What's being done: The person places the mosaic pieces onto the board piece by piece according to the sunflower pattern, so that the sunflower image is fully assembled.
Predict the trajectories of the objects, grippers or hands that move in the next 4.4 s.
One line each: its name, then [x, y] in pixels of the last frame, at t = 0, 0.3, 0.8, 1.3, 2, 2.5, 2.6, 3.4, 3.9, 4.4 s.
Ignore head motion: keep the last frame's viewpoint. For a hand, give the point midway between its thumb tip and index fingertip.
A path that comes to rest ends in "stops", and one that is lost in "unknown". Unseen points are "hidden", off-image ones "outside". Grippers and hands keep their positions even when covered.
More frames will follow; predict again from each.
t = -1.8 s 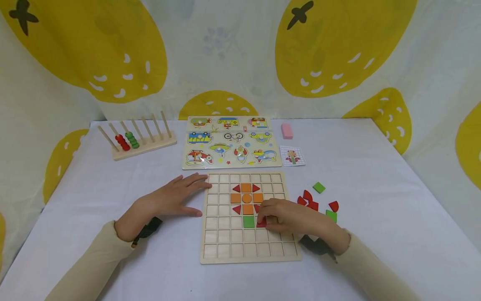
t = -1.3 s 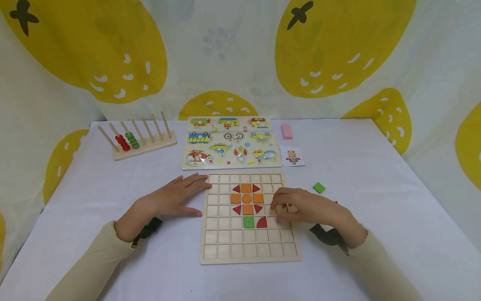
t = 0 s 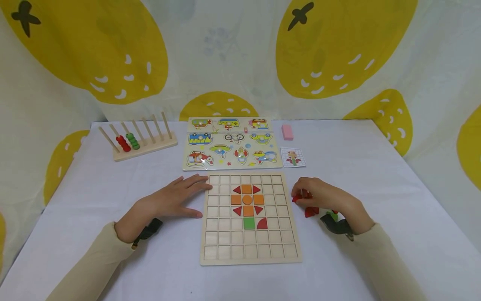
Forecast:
red quarter-circle mosaic piece: [297, 198] [297, 198] [291, 201] [277, 218] [273, 225] stops
red quarter-circle mosaic piece: [307, 196] [307, 196] [307, 196] [307, 196] [307, 196] [309, 197] [309, 197] [311, 198] [304, 195] [297, 196]
right hand: [300, 203] [301, 203] [294, 206] [279, 224] [278, 229] [287, 215] [291, 212] [311, 200] [305, 199] [297, 200]

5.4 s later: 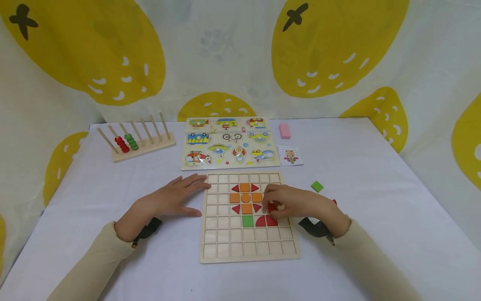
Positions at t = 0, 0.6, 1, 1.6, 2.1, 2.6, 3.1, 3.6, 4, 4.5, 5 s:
red quarter-circle mosaic piece: [272, 207] [246, 214] [239, 218] [235, 222] stops
red quarter-circle mosaic piece: [307, 208] [307, 208] [307, 208] [307, 208] [307, 208] [307, 208] [307, 208] [305, 206] [293, 200] [294, 198] [279, 200]
right hand: [273, 216] [248, 224] [241, 225] [239, 226] [259, 218] [284, 209] [304, 211] [308, 208] [300, 203] [300, 202] [285, 204]

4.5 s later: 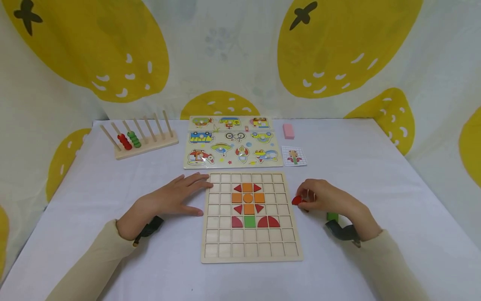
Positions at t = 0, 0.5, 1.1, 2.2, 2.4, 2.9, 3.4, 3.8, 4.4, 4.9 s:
red quarter-circle mosaic piece: [297, 200] [282, 202] [255, 209] [227, 221] stops
right hand: [303, 204] [288, 206] [259, 215] [230, 227] [230, 227] [230, 229] [230, 229] [243, 224] [277, 210] [299, 200]

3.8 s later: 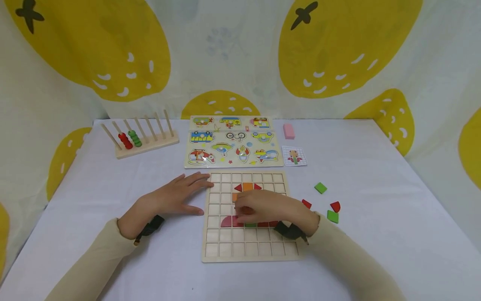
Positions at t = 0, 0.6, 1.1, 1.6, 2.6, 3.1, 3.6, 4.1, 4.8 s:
green square mosaic piece: [320, 188] [320, 188] [320, 188] [320, 188] [311, 186] [301, 190] [285, 203] [266, 221] [254, 235]
right hand: [244, 223] [278, 210] [299, 199] [316, 195] [313, 190] [305, 194] [289, 207] [271, 226] [259, 243]

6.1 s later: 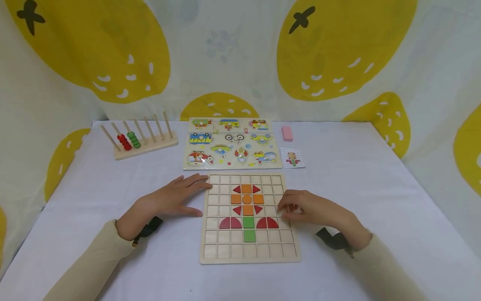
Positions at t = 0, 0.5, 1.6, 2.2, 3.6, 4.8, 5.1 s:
red quarter-circle mosaic piece: [304, 206] [304, 206] [300, 207] [283, 217] [261, 236] stops
right hand: [287, 217] [304, 211] [304, 213] [285, 224] [267, 241] [318, 202] [329, 202]

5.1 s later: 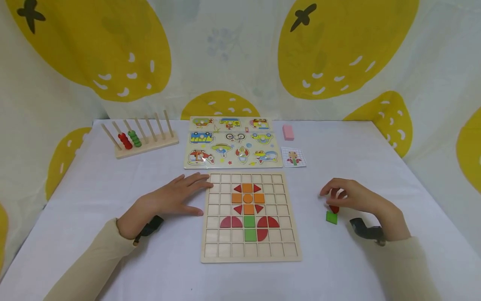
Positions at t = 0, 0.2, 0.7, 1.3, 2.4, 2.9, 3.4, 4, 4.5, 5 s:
red quarter-circle mosaic piece: [334, 208] [334, 207] [328, 202] [317, 196] [273, 217] [251, 229] [238, 234] stops
right hand: [330, 201] [335, 204] [330, 205] [322, 200] [277, 221] [255, 235] [244, 240] [247, 242] [271, 233] [302, 225]

